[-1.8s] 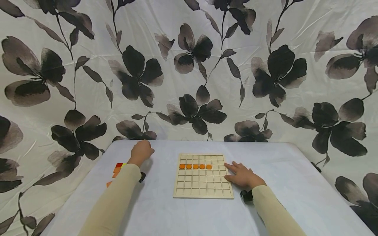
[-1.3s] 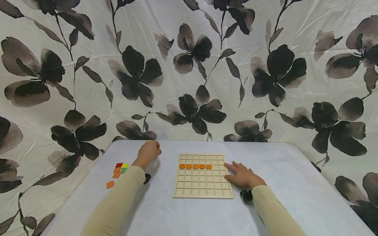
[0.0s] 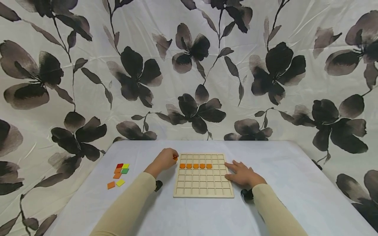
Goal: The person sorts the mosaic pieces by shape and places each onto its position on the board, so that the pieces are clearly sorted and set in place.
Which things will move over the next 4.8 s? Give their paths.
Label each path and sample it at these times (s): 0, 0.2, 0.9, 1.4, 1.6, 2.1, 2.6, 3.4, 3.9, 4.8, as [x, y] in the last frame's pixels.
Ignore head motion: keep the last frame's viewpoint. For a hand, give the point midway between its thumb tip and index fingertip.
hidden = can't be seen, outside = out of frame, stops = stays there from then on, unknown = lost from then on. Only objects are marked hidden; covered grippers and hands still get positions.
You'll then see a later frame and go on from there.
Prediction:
round orange mosaic piece: [175, 157] [179, 159] [193, 161] [200, 162] [204, 163] [211, 164] [215, 164] stops
left hand: [172, 158] [176, 160] [190, 162] [198, 163] [201, 163] [206, 164] [210, 164] [211, 165] [212, 166] [209, 163]

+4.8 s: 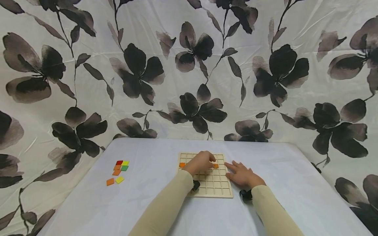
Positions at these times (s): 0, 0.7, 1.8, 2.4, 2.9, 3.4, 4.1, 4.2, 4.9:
left hand: [209, 163] [194, 163] [171, 165] [160, 167] [148, 168] [137, 170] [127, 173] [126, 173] [118, 176]

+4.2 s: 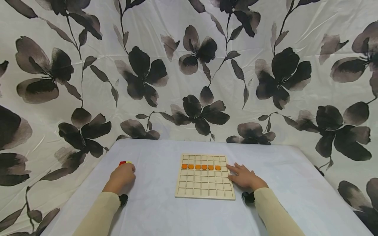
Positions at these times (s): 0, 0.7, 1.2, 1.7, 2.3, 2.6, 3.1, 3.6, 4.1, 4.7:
yellow square mosaic piece: hidden hidden hidden hidden [144, 170] [152, 168] [164, 168] [173, 168] [179, 169] [182, 171]
left hand: [129, 174] [121, 176] [125, 176] [131, 173] [141, 170] [149, 169] [161, 168] [169, 168] [174, 167] [179, 169]

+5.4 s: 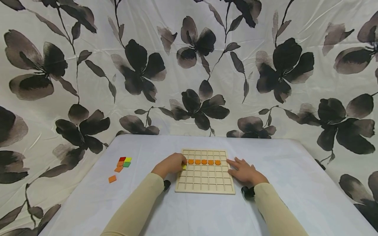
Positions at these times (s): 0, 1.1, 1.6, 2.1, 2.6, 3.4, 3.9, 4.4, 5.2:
left hand: [180, 166] [180, 166] [180, 165] [179, 165] [172, 164] [152, 166] [140, 167] [130, 167] [117, 171]

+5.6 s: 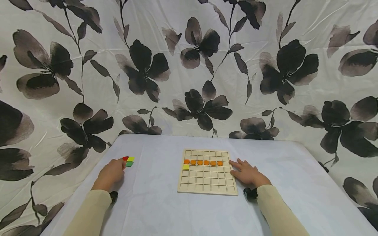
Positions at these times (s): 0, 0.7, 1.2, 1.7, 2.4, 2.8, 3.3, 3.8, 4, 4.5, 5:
orange square mosaic piece: hidden hidden hidden hidden [133, 161] [138, 161] [143, 162] [151, 161] [156, 161] [166, 160] [174, 160]
left hand: [118, 170] [119, 168] [117, 166] [119, 168] [129, 165] [136, 163] [142, 164] [149, 163] [153, 162] [162, 160] [170, 159]

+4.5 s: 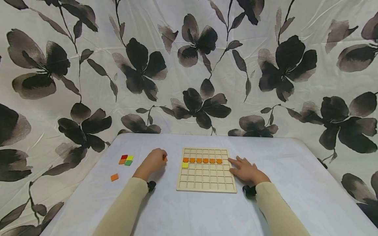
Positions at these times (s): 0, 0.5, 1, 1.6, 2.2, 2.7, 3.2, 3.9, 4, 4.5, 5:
orange square mosaic piece: [165, 159] [173, 158] [180, 158] [186, 160] [191, 162] [192, 164] stops
left hand: [161, 159] [169, 158] [177, 158] [183, 160] [187, 163] [188, 164] [188, 165] [188, 163] [187, 163] [181, 160] [172, 161]

